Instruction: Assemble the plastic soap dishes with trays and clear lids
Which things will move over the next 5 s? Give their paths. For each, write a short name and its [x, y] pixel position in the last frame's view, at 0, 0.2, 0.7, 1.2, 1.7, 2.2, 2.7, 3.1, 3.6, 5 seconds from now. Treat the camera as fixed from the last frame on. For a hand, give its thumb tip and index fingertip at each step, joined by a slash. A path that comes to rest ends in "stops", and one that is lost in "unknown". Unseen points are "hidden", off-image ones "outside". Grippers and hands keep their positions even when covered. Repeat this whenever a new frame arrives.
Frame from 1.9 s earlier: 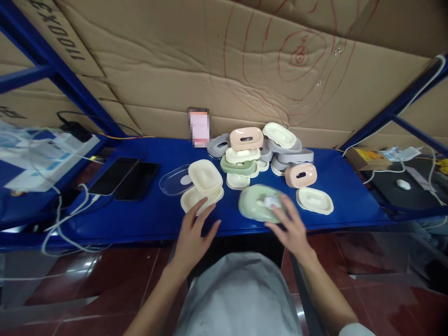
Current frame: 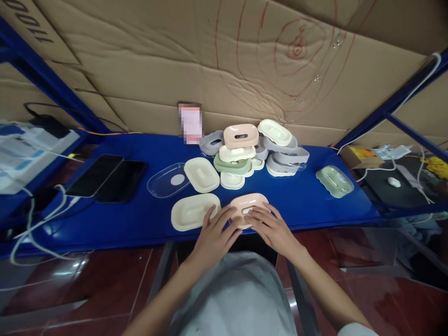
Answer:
pink slotted tray: [249, 209] [253, 205] [256, 199] [256, 200] [258, 198] [261, 200] [261, 199] [282, 197] [325, 188] [325, 188]
clear plastic lid: [169, 180] [169, 180] [165, 180] [246, 210] [260, 197] [262, 200] [261, 198] [283, 196] [325, 186] [325, 186]
cream soap dish base: [195, 212] [198, 210] [195, 213] [195, 213] [195, 213] [195, 213] [195, 213] [195, 213] [242, 207] hidden
green slotted tray: [232, 165] [232, 165] [232, 165] [232, 165] [232, 165] [232, 165] [232, 165] [232, 165] [232, 165] [236, 210]
left hand: [237, 229]/[242, 221] [205, 217]/[211, 203] [160, 195]/[159, 190] [223, 200]/[231, 196] [250, 214]/[256, 197] [251, 214]/[259, 201] [251, 214]/[258, 199] [233, 221]/[241, 204] [232, 225]/[242, 214] [226, 227]/[230, 214]
right hand: [255, 228]/[242, 220] [258, 222]/[248, 211] [258, 217]/[252, 204] [254, 222]/[246, 214] [261, 215]/[259, 194] [264, 215]/[264, 198] [265, 215]/[264, 197] [286, 213]/[288, 197] [265, 209]/[262, 192] [251, 228]/[238, 221]

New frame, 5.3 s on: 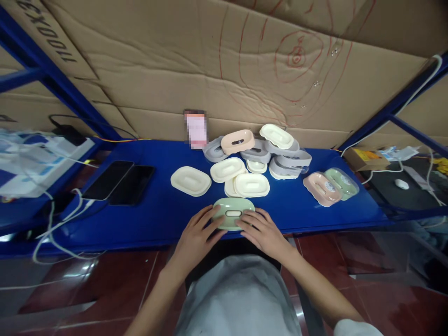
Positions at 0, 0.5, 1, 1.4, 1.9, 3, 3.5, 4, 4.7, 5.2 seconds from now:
cream soap dish base: [190, 180] [190, 180] [190, 180] [190, 180] [190, 180] [190, 180] [190, 180] [190, 180] [225, 210] [214, 212]
green slotted tray: [233, 213] [235, 218] [232, 214] [232, 214] [233, 214] [240, 217] [240, 217] [298, 211] [317, 185] [317, 185]
clear plastic lid: hidden [293, 158] [293, 158] [291, 157] [292, 161] [241, 214] [241, 216] [299, 210] [318, 183] [318, 183]
cream soap dish base: [252, 185] [252, 185] [252, 185] [252, 185] [252, 185] [252, 185] [252, 185] [252, 185] [252, 185] [256, 200]
left hand: [223, 230]/[227, 218] [227, 233]/[228, 227] [224, 230]/[226, 223] [225, 230]/[225, 224] [226, 229]/[225, 224] [233, 231]/[231, 208] [231, 230]/[231, 211] [211, 211]/[208, 192] [223, 230]/[232, 221] [216, 225]/[216, 219]
right hand: [243, 232]/[235, 223] [274, 207]/[267, 193] [289, 165]/[294, 149] [291, 169]/[307, 149] [295, 162]/[297, 161] [245, 236]/[239, 221] [245, 236]/[237, 215] [296, 227]/[299, 209] [286, 199]/[287, 183] [267, 215]/[259, 209]

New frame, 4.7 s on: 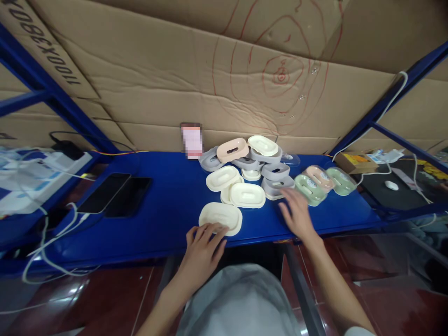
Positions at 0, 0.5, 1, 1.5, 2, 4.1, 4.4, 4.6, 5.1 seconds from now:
cream soap dish base: [221, 218] [210, 221] [206, 212] [206, 212] [198, 213] stops
cream soap dish base: [247, 195] [251, 206] [246, 219] [248, 218] [242, 226] [242, 234] [242, 234] [242, 234] hidden
grey slotted tray: [277, 186] [277, 186] [277, 186] [273, 194] [259, 208] [242, 224] [242, 223] [241, 221] [243, 218]
clear plastic lid: hidden hidden hidden hidden hidden hidden hidden [312, 167] [263, 206]
cream soap dish base: [274, 196] [274, 196] [274, 196] [269, 204] stops
cream soap dish base: [263, 145] [263, 145] [263, 145] [263, 145] [263, 145] [263, 145] [281, 158] [288, 162] [297, 165]
left hand: [219, 238]/[228, 228] [213, 234]/[212, 227] [204, 229]/[208, 219] [211, 230]/[216, 219] [231, 236]/[234, 227] [230, 234]/[235, 226] [230, 234]/[234, 226] [230, 234]/[235, 226] [230, 233]/[232, 217]
right hand: [281, 205]/[280, 188] [263, 221]/[255, 215] [259, 226]/[250, 213] [276, 203]/[273, 196] [260, 227]/[252, 216] unknown

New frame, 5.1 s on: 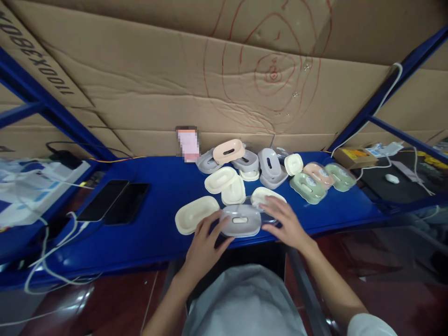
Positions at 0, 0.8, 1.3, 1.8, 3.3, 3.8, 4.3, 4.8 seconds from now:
grey slotted tray: [240, 220] [235, 221] [290, 174] hidden [312, 155] stops
clear plastic lid: [260, 207] [235, 218] [291, 172] hidden [312, 153] stops
cream soap dish base: [267, 198] [267, 198] [267, 198] [267, 198] [242, 224] [241, 229] [240, 234] [240, 234]
grey slotted tray: [270, 163] [270, 163] [270, 163] [270, 163] [271, 163] [236, 221] [233, 221] [231, 219]
left hand: [230, 235]/[231, 218] [228, 234]/[225, 215] [213, 226]/[215, 216] [214, 227]/[217, 220] [233, 240]/[234, 236] [230, 237]/[237, 227] stops
right hand: [265, 223]/[262, 203] [242, 238]/[233, 216] [293, 186]/[298, 168] unknown

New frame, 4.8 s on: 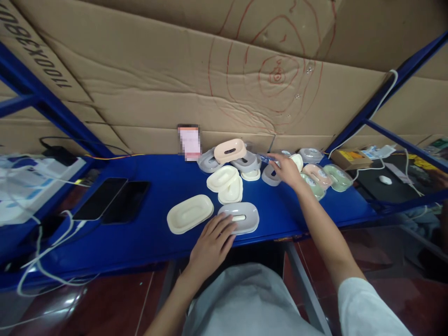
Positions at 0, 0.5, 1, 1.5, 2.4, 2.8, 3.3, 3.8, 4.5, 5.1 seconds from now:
cream soap dish base: [190, 214] [190, 214] [190, 214] [190, 214] [190, 214] [190, 214] [190, 214] [190, 214] [221, 225] [202, 222]
grey slotted tray: [238, 217] [240, 219] [237, 222] [238, 221] [240, 221] [238, 220] [239, 218] [249, 220] [339, 198] [340, 200]
clear plastic lid: [270, 160] [269, 198] [237, 220] [238, 220] [240, 219] [238, 219] [239, 217] [249, 218] [340, 196] [341, 198]
cream soap dish base: [231, 191] [231, 191] [231, 191] [231, 191] [231, 191] [231, 191] [231, 191] [231, 191] [231, 191] [242, 196]
left hand: [232, 236]/[239, 225] [232, 237]/[238, 224] [229, 235]/[229, 216] [228, 235]/[229, 215] [229, 234]/[229, 216] [228, 234]/[227, 214] [229, 235]/[227, 214] [221, 232]/[222, 214] [217, 242]/[223, 233] [199, 237]/[202, 230]
right hand: [269, 162]/[265, 156] [265, 213]/[263, 193] [242, 238]/[229, 225] [241, 241]/[228, 229] [248, 235]/[236, 222] [244, 237]/[233, 220] [242, 237]/[233, 222] [253, 238]/[245, 221] [334, 203]/[335, 192] [250, 212]/[247, 205]

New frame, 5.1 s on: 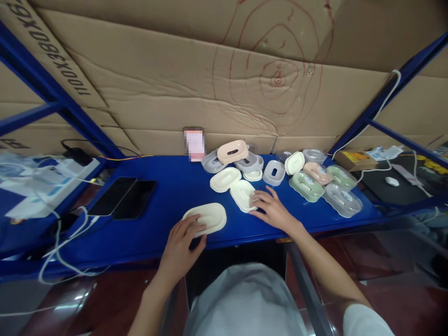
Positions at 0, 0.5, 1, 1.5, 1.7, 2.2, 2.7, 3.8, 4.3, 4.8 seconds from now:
cream soap dish base: [205, 219] [208, 215] [198, 208] [198, 208] [198, 208] [198, 208] [198, 208] [198, 208] [200, 208] [241, 217]
grey slotted tray: [274, 173] [274, 173] [273, 181] [240, 207] [240, 207] [240, 210] [241, 210] [242, 214] [271, 194] [279, 181]
clear plastic lid: hidden hidden hidden hidden hidden hidden [253, 146] [242, 212] [271, 192] [279, 179]
left hand: [203, 234]/[206, 228] [204, 231]/[210, 222] [244, 228]/[248, 213] [236, 223]/[241, 208] [236, 222]/[236, 205] [238, 224]/[238, 210] [237, 225]/[238, 209] [235, 228]/[232, 208] [207, 223]/[206, 210] [232, 233]/[238, 229]
right hand: [252, 211]/[249, 204] [255, 204]/[250, 197] [271, 192]/[267, 184] [250, 223]/[244, 211] [252, 221]/[243, 212] [257, 181]/[247, 176] [261, 142]/[257, 136] [255, 230]/[248, 220] [275, 207]/[270, 192] [248, 195]/[234, 187]

